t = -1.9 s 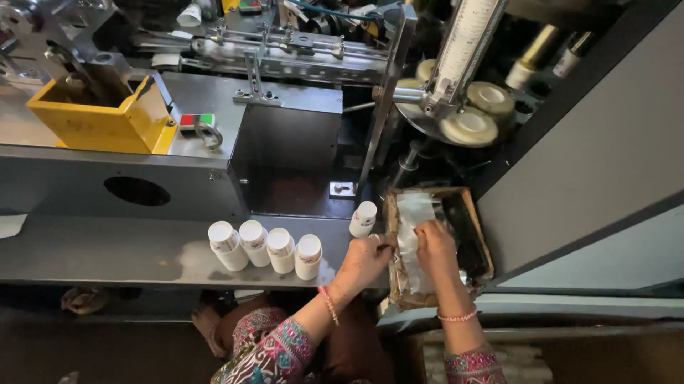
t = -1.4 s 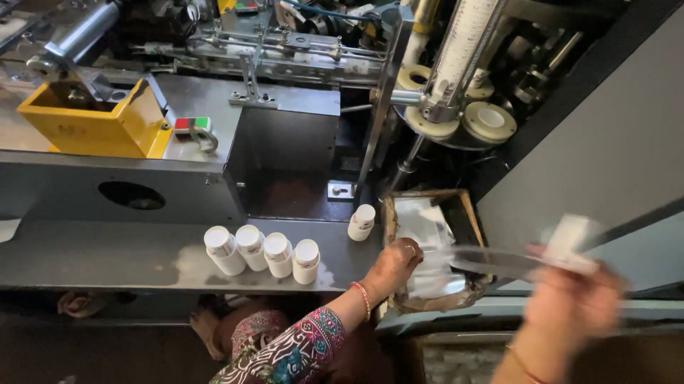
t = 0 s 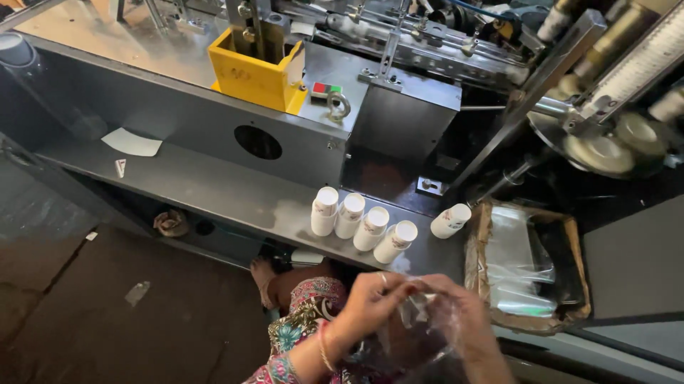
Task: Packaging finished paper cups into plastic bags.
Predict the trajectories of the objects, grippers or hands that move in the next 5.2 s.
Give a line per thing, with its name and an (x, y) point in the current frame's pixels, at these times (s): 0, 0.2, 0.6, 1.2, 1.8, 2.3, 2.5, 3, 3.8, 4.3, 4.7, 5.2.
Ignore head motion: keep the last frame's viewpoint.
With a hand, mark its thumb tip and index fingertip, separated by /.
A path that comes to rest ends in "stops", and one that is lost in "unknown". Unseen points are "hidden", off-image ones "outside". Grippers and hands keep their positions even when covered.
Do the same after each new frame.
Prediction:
white paper cup stack: (395, 241) (395, 241) (395, 241) (393, 253) (397, 330) (421, 347) (411, 355) hidden hidden hidden hidden hidden
clear plastic bag: (417, 325) (409, 317) (421, 343) (423, 230) (395, 316) (420, 332) (409, 350) hidden hidden hidden hidden hidden
clear plastic bag: hidden hidden hidden hidden hidden hidden hidden (382, 348) (397, 316) (394, 303) (412, 320) (443, 230)
left hand: (408, 291)/(409, 291) (398, 283)/(406, 273) (414, 313)/(406, 310) (375, 260)/(376, 259) (392, 257)/(397, 254) (421, 349)/(424, 333) (410, 335)/(409, 333) (419, 290)/(418, 296) (374, 265)/(380, 269) (383, 286)/(391, 274) (392, 298)/(386, 301) (356, 238)/(361, 237)
right hand: (430, 295)/(419, 287) (426, 293)/(424, 294) (410, 288)/(410, 290) (413, 235)/(408, 231) (395, 288)/(393, 285) (435, 288)/(438, 286) (422, 356)/(426, 341) (472, 346)/(482, 323) (409, 300)/(407, 303) (403, 296)/(401, 295) (391, 288)/(396, 290) (406, 221)/(403, 219)

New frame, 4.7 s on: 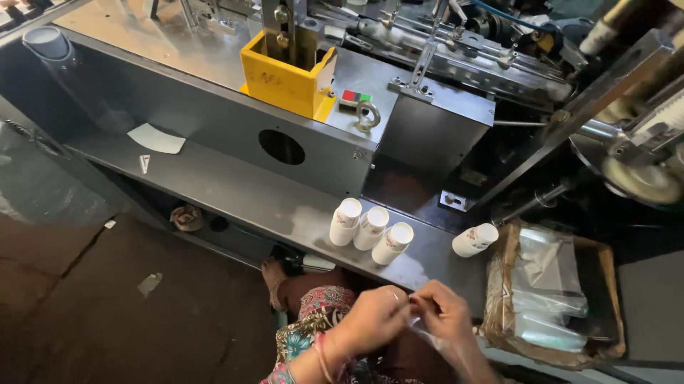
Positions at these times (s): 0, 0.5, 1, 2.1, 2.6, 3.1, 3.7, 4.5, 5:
white paper cup stack: (344, 222) (344, 222) (344, 222) (344, 222) (344, 222) (344, 222) (342, 238) stops
white paper cup stack: (371, 228) (371, 228) (371, 228) (371, 228) (371, 228) (371, 228) (369, 248) stops
white paper cup stack: (392, 243) (392, 243) (398, 264) (406, 365) (391, 382) hidden hidden hidden hidden
tall white paper cup stack: (663, 117) (663, 117) (663, 117) (663, 117) (663, 117) (663, 117) (663, 117) (663, 117) outside
clear plastic bag: (430, 336) (469, 246) (416, 239) (405, 350) (391, 380) hidden hidden hidden hidden
left hand: (411, 311)/(404, 314) (379, 247)/(384, 247) (372, 276)/(374, 272) (403, 289)/(406, 291) (432, 370)/(428, 350) (328, 242)/(327, 238) (342, 259)/(341, 234) (304, 264)/(307, 257) unknown
right hand: (410, 300)/(414, 303) (430, 234)/(427, 232) (415, 264)/(411, 241) (408, 325)/(406, 322) outside/(433, 371) unknown

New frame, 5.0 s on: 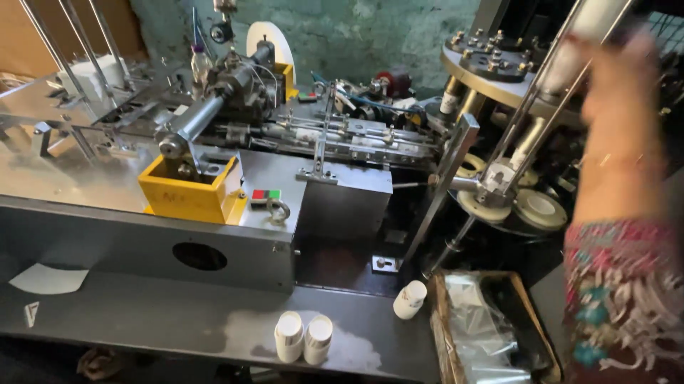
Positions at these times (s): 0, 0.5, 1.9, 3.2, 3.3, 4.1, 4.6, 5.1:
tall white paper cup stack: (582, 37) (587, 62) (322, 336) (408, 287) (417, 281) (346, 333) (336, 332) (323, 342)
white paper cup stack: hidden hidden hidden (346, 336) (352, 322) (353, 298) stops
right hand: (552, 66)/(574, 51) (563, 157)/(575, 139) (365, 350)/(359, 316) (418, 304)/(423, 280) (424, 296)/(430, 274) (358, 353)/(361, 330) (360, 340)/(357, 309) (360, 336)/(360, 307)

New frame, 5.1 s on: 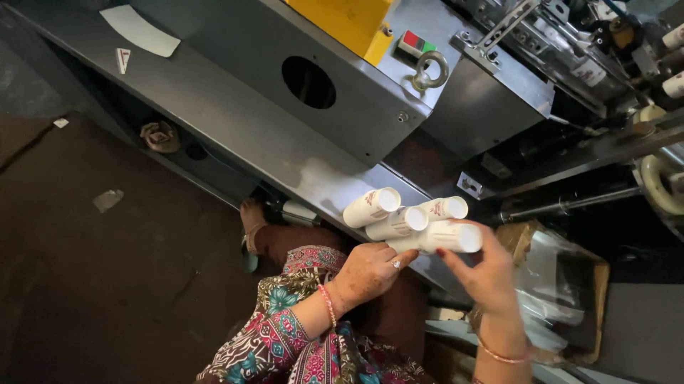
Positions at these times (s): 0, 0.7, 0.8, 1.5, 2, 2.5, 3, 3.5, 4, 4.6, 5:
tall white paper cup stack: (408, 241) (432, 243) (432, 243) (432, 243) (432, 243) (432, 243) (432, 243) (409, 258) (421, 321) (403, 345) outside
short white paper cup stack: (453, 237) (472, 218) stops
clear plastic bag: hidden hidden hidden (535, 303) (472, 336) (458, 342) (452, 322) (447, 256) (418, 311) (401, 339) outside
left hand: (399, 264)/(416, 252) (355, 284)/(350, 285) (354, 283)/(349, 284) (401, 283)/(404, 278) (444, 290)/(434, 293) (433, 301)/(432, 306) (437, 317)/(440, 312) (385, 252)/(385, 250) (411, 254)/(416, 250) (431, 338)/(423, 321) (424, 290)/(422, 290)
right hand: (440, 252)/(456, 226) (487, 244)/(503, 228) (513, 255)/(524, 241) (569, 308)/(559, 299) (515, 340)/(491, 338) (453, 303)/(443, 305) (422, 264)/(424, 269) (435, 248)/(438, 234) (429, 286)/(428, 282) (442, 359)/(459, 349) (537, 335)/(535, 331)

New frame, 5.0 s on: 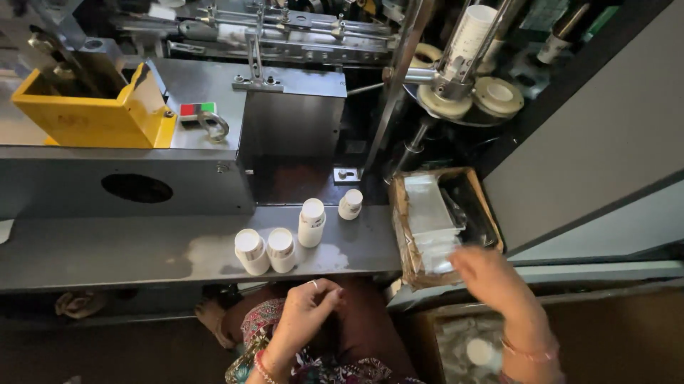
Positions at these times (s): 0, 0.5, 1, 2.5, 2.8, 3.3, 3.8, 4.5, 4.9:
clear plastic bag: hidden (428, 232) (417, 267) (343, 317) (337, 315) (337, 316) (337, 314) (335, 319) (342, 321)
clear plastic bag: hidden hidden hidden (455, 297) (445, 248) (426, 223) (431, 220) (428, 234) (440, 246)
left hand: (339, 294)/(341, 293) (339, 296)/(341, 299) (387, 254)/(378, 240) (327, 304)/(322, 313) (321, 302)/(317, 309) (320, 302)/(317, 310) (318, 302)/(314, 309) (314, 305)/(311, 310) (319, 312)/(321, 309)
right hand: (451, 260)/(450, 257) (438, 224)/(439, 219) (439, 268)/(438, 267) (475, 288)/(467, 283) (467, 242)/(462, 238) (432, 227)/(427, 220) (430, 227)/(440, 206) (428, 245)/(418, 232) (326, 230)/(324, 215)

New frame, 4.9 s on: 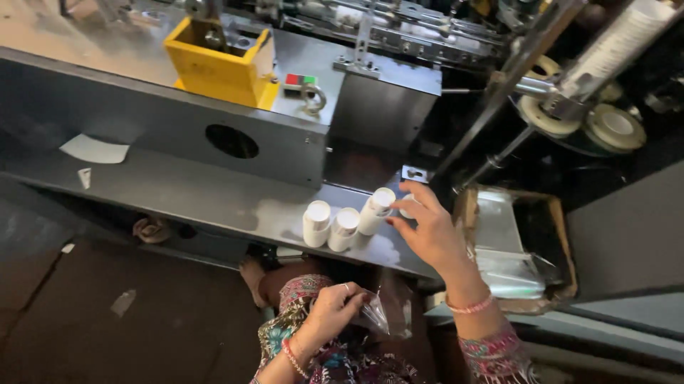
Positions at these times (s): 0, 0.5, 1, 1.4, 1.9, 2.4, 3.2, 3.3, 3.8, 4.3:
white paper cup stack: (375, 211) (375, 211) (375, 211) (375, 211) (372, 237) (348, 276) (399, 333) (400, 340) hidden hidden
clear plastic bag: (383, 313) (388, 331) (374, 328) (385, 336) (382, 241) (351, 279) (403, 330) (404, 338) hidden hidden
left hand: (362, 297)/(364, 296) (362, 311)/(376, 300) (368, 288)/(373, 281) (380, 314)/(371, 315) (354, 246)/(357, 244) (335, 263)/(335, 260) (408, 321)/(403, 303) (418, 326)/(416, 307) (444, 283)/(450, 278) (513, 252)/(530, 240)
right hand: (394, 221)/(395, 206) (390, 247)/(390, 232) (394, 293)/(391, 302) (376, 285)/(377, 286) (380, 219)/(376, 218) (363, 248)/(366, 246) (432, 313)/(438, 298) (425, 342)/(431, 320) (547, 296)/(546, 287) (522, 274)/(523, 262)

